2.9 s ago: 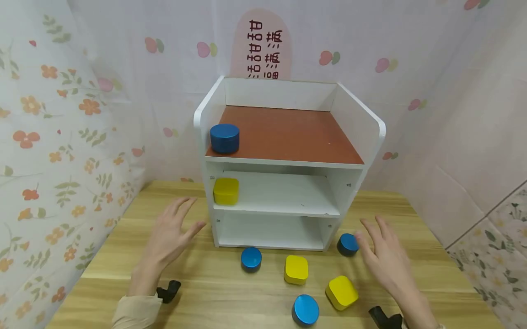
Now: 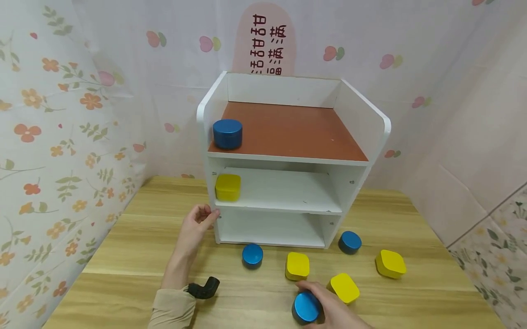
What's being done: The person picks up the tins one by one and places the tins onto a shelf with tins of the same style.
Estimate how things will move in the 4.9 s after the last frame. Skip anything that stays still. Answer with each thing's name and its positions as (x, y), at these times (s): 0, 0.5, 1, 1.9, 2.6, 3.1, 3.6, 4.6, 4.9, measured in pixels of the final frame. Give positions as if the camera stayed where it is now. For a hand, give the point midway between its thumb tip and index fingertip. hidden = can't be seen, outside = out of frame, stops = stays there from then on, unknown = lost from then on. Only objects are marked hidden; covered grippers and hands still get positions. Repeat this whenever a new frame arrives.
round blue tin: (306, 308) (305, 308) (304, 292) (292, 233) (275, 161) (274, 128) (273, 128) (270, 134) (269, 135)
right hand: (300, 306) (300, 314) (300, 298) (288, 238) (271, 165) (269, 129) (268, 129) (265, 134) (265, 135)

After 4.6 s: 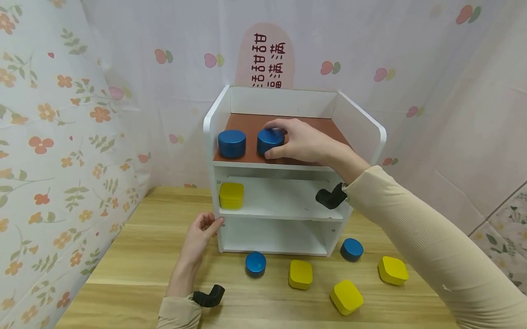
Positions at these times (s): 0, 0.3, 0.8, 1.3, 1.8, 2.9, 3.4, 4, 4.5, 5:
right hand: (267, 142) (266, 143) (259, 134) (259, 143) (270, 184) (251, 246) (250, 263) (251, 267) (254, 264) (254, 260)

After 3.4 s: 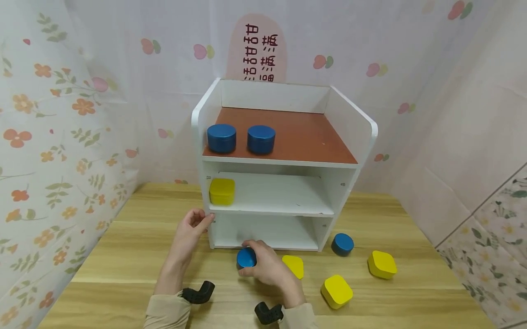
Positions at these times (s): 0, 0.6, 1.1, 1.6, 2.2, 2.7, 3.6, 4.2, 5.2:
round blue tin: (246, 260) (246, 259) (249, 256) (250, 253) (258, 237) (262, 228) (281, 177) (303, 143) (301, 140)
right hand: (242, 260) (243, 264) (246, 261) (246, 256) (253, 240) (258, 229) (278, 180) (300, 143) (300, 136)

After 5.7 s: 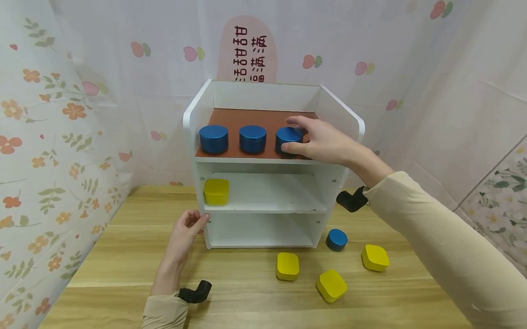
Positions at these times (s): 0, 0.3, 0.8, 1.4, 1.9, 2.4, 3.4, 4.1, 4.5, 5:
right hand: (287, 134) (285, 120) (299, 103) (381, 151) (376, 197) (365, 215) (345, 233) (338, 237) stops

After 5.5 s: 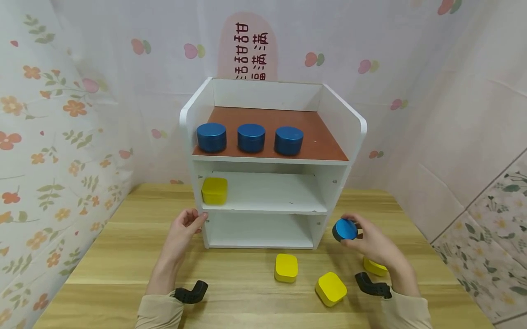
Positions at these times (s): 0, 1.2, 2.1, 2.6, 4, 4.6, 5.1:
round blue tin: (344, 231) (347, 207) (339, 158) (330, 148) stops
right hand: (344, 231) (351, 207) (343, 159) (329, 147) (327, 138) (332, 141) (337, 160)

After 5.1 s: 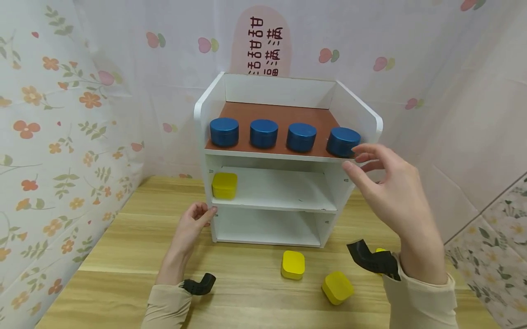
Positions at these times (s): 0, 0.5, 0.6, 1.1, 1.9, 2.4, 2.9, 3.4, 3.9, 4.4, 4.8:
square yellow tin: (293, 265) (293, 265) (293, 265) (293, 265) (293, 265) (291, 265) (290, 265) (288, 261) (289, 233) (276, 209) (267, 195)
right hand: (352, 158) (347, 194) (344, 201) (318, 237) (295, 259) (290, 262) (290, 264) (287, 260) (289, 232) (276, 209) (266, 195)

